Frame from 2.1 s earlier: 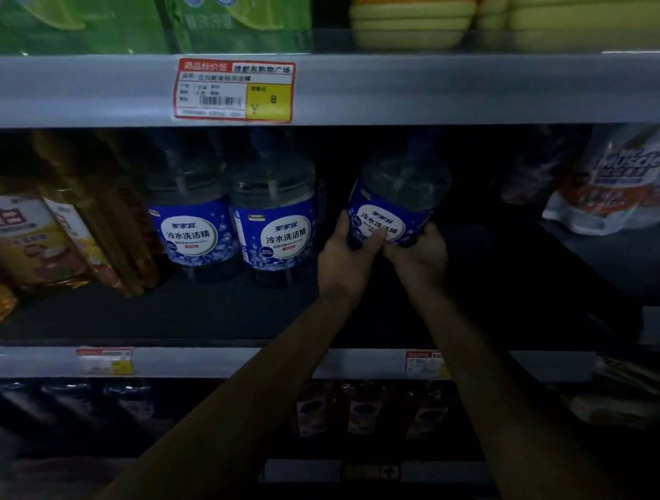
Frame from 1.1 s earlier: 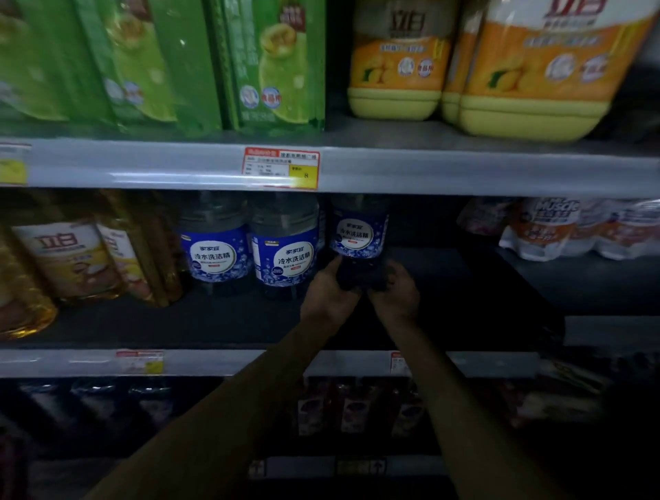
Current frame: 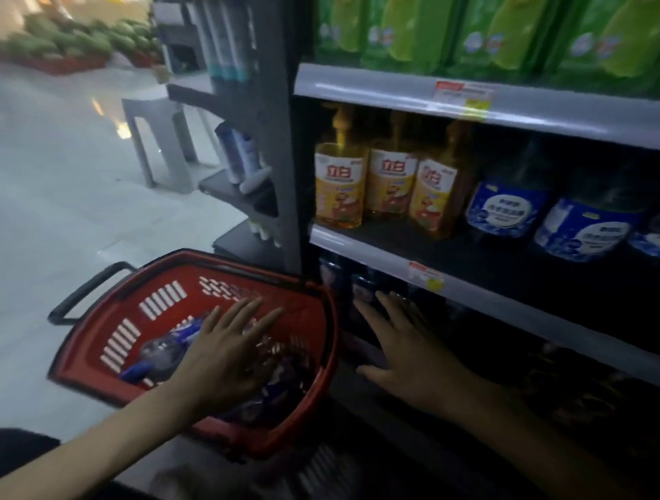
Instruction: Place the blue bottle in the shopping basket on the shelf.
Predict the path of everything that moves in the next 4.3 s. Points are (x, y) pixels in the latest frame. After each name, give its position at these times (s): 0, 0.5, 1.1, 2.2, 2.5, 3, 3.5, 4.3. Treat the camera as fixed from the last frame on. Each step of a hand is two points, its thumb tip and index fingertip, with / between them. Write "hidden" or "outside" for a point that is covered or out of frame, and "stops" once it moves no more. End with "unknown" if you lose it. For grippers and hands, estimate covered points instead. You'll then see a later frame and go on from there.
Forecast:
clear pump bottle with blue label: (231, 345) (231, 345) (220, 359) (258, 275) (259, 272) (298, 285) (396, 295) (569, 293)
left hand: (275, 363)/(279, 313) (187, 382)/(187, 350) (170, 367)/(169, 333) (231, 298)/(228, 285) (237, 262)/(254, 270) (247, 249)/(290, 263) (390, 251)/(393, 270) (625, 339)/(607, 269)
right hand: (355, 363)/(357, 291) (259, 371)/(247, 329) (233, 369)/(219, 338) (235, 306)/(259, 265) (237, 310)/(258, 262) (298, 300)/(307, 274) (391, 343)/(391, 284) (593, 352)/outside

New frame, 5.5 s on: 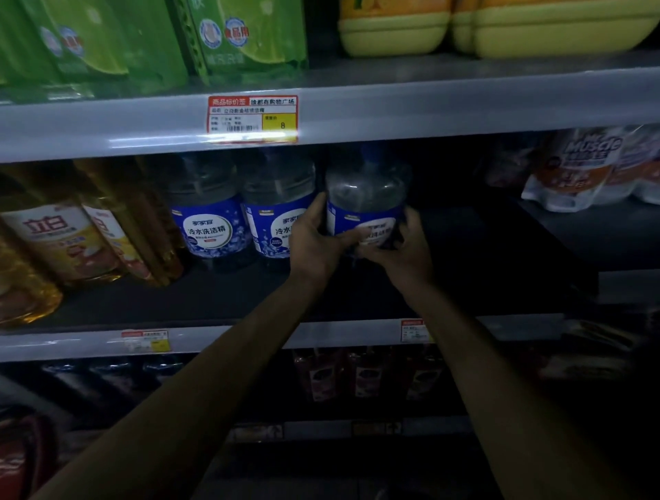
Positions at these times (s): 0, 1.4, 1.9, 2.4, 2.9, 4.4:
clear pump bottle with blue label: (366, 211) (355, 212) stops
left hand: (364, 233)/(340, 197) (333, 274)/(321, 236) (100, 416)/(99, 311) outside outside outside
right hand: (356, 256)/(390, 208) (344, 288)/(366, 231) (174, 378)/(186, 277) outside outside outside

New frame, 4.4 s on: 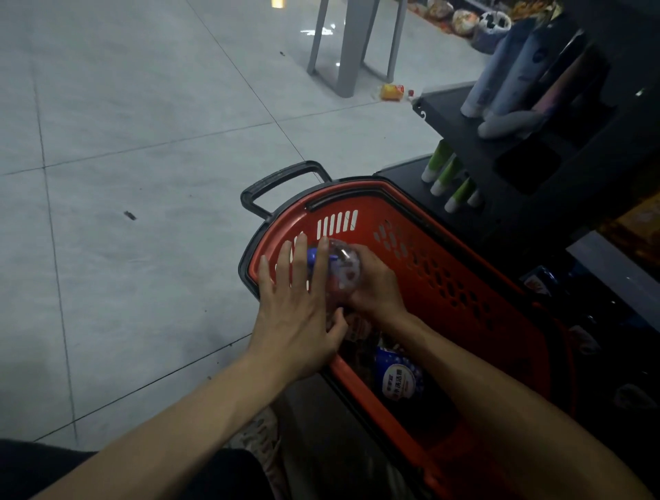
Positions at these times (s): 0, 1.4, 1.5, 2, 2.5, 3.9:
clear pump bottle with blue label: (338, 270) outside outside hidden hidden hidden
left hand: (343, 308)/(321, 239) outside outside outside unknown
right hand: (326, 281)/(343, 252) outside outside outside outside outside

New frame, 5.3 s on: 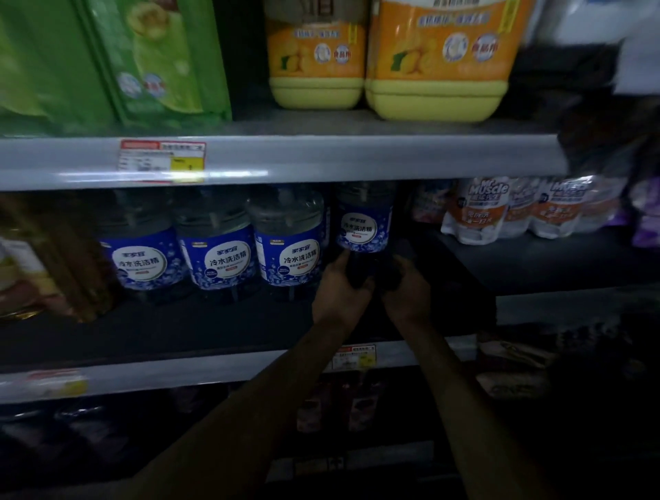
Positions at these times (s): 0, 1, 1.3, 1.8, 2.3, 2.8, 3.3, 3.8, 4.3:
left hand: (376, 278)/(360, 251) outside outside outside outside outside outside outside outside
right hand: (378, 278)/(387, 262) outside outside outside outside outside outside outside outside

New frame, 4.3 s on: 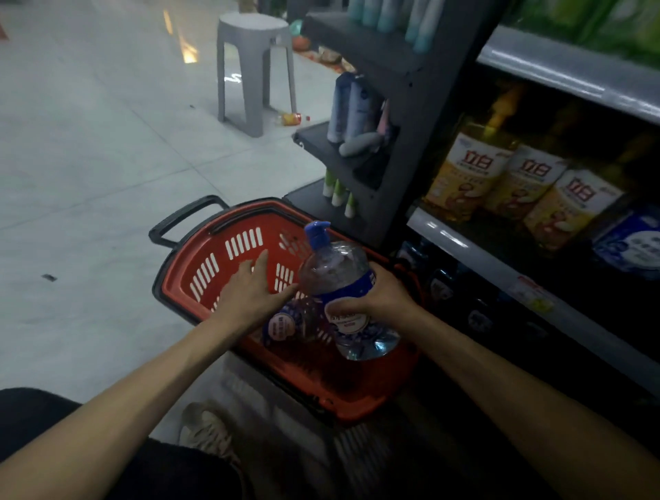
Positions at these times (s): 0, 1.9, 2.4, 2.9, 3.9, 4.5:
clear pump bottle with blue label: (348, 299) outside outside outside outside outside
left hand: (298, 284)/(263, 249) outside outside outside outside outside
right hand: (329, 311)/(346, 275) (658, 427)/outside outside outside outside outside

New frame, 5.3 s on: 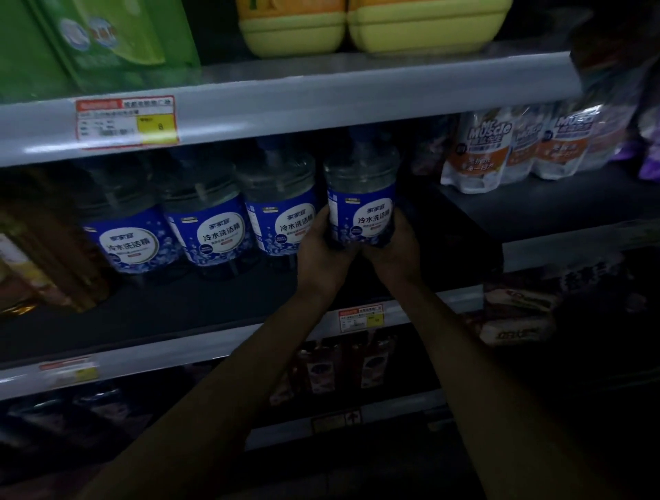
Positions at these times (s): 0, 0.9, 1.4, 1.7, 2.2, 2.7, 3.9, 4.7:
left hand: (357, 248)/(340, 211) (145, 399)/(139, 338) outside outside outside outside outside outside
right hand: (349, 245)/(378, 212) (235, 376)/(225, 319) (108, 432)/(92, 361) outside outside outside outside outside

